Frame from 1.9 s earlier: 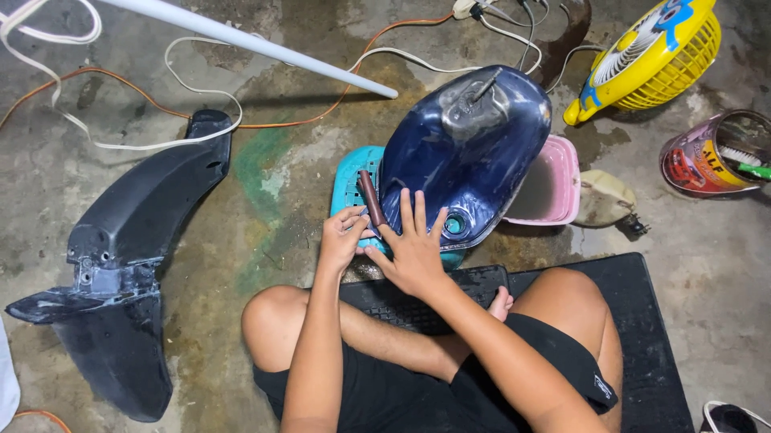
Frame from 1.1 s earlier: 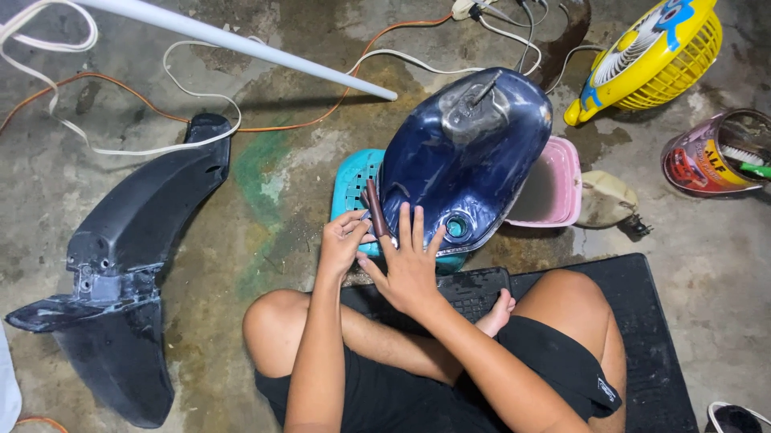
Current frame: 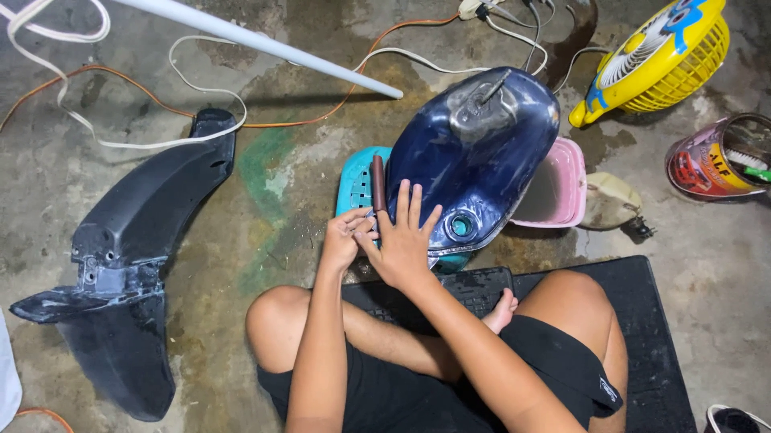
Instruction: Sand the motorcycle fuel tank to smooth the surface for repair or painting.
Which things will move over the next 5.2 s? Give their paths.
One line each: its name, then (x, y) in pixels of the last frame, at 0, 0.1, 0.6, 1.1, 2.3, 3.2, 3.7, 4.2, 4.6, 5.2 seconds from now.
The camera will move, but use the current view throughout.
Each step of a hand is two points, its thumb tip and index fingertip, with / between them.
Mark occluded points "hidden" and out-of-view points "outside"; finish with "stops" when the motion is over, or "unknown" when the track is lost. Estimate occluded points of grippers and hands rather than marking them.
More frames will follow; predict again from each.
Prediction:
folded reddish-brown sandpaper: (378, 185) (378, 198) (379, 214) (380, 214) (378, 212) (380, 220) (383, 223) (379, 220) (379, 219) (378, 194)
right hand: (356, 233)/(379, 215) (361, 249)/(380, 223) (372, 261)/(383, 232) (375, 260)/(386, 239) (367, 259)/(381, 234) (373, 267)/(384, 238) (380, 269)/(389, 242) (378, 266)/(387, 242) (376, 265)/(390, 246) (357, 249)/(378, 222)

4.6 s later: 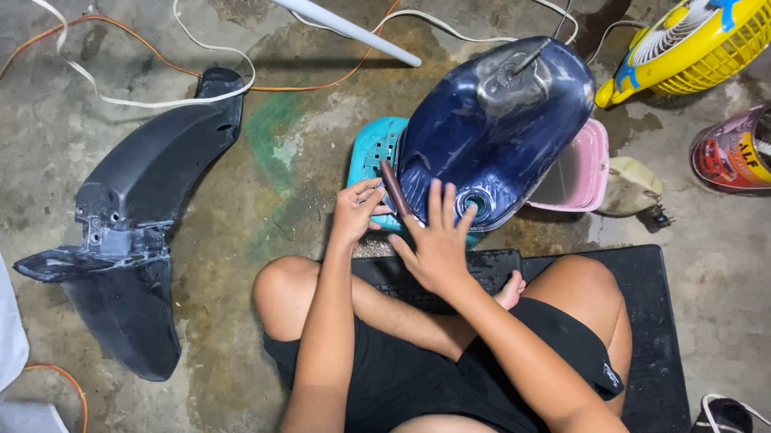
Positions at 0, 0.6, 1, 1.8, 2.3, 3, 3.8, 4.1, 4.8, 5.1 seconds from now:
folded reddish-brown sandpaper: (394, 190) (395, 164) (395, 166) (417, 191) (431, 188) (441, 200) (430, 218) stops
right hand: (389, 238)/(403, 220) (370, 220)/(393, 194) (372, 223)/(392, 194) (432, 204)/(437, 200) (446, 216)/(443, 204) (461, 224)/(436, 216) (445, 233)/(422, 227) (450, 234)/(424, 230) stops

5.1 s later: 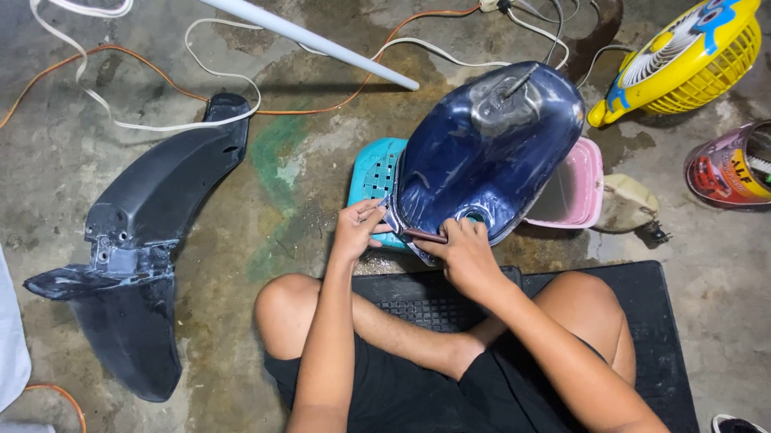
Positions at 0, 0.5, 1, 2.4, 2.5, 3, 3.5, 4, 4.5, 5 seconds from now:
folded reddish-brown sandpaper: (425, 236) (411, 233) (417, 234) (415, 235) (427, 239) (422, 236) (414, 232) (431, 238) (426, 236) (409, 232)
right hand: (443, 250)/(421, 248) (426, 250)/(404, 241) (431, 248)/(409, 246) (428, 247)/(407, 245) (443, 252)/(421, 249) (434, 247)/(415, 248) (426, 244)/(410, 246) (443, 251)/(423, 250) (436, 248)/(419, 250) (421, 245)/(405, 247)

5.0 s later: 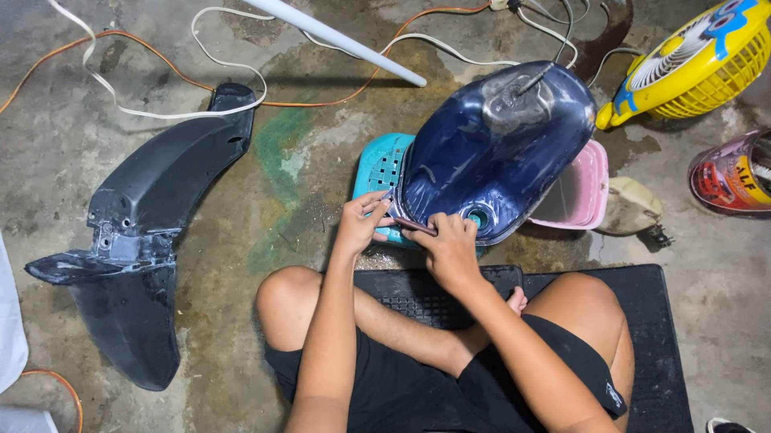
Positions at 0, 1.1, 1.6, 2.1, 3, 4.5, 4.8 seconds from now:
folded reddish-brown sandpaper: (417, 226) (439, 236) (427, 233) (417, 223) stops
right hand: (428, 239)/(412, 241) (451, 251)/(432, 249) (438, 247)/(417, 242) (426, 242)/(410, 231) stops

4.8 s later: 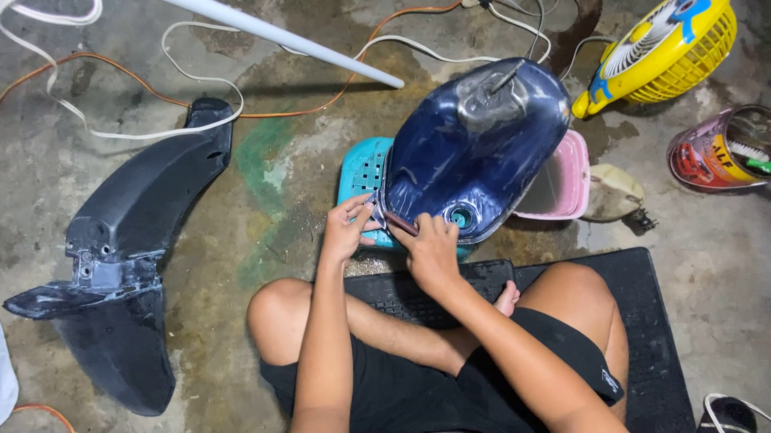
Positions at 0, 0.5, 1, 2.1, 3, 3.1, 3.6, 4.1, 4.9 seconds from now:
folded reddish-brown sandpaper: (401, 224) (407, 234) (400, 221) (404, 225) (407, 228) (404, 221) (409, 229) (420, 235) (421, 238)
right hand: (410, 242)/(391, 231) (418, 252)/(399, 243) (409, 241)/(389, 228) (411, 242)/(393, 234) (417, 246)/(396, 237) (411, 237)/(392, 229) (420, 246)/(398, 238) (433, 250)/(409, 245) (434, 253)/(414, 250)

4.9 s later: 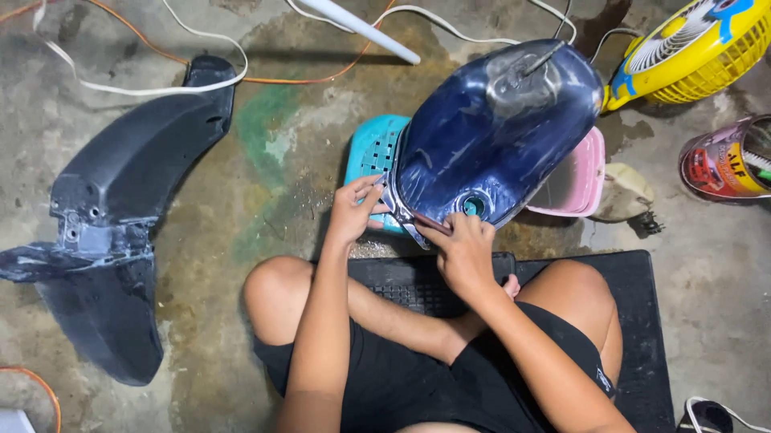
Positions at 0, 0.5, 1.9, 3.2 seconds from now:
folded reddish-brown sandpaper: (431, 224) (430, 221) (434, 224) (452, 232)
right hand: (443, 240)/(423, 236) (444, 236)/(422, 233) (442, 238)/(425, 238) (459, 242)/(447, 246)

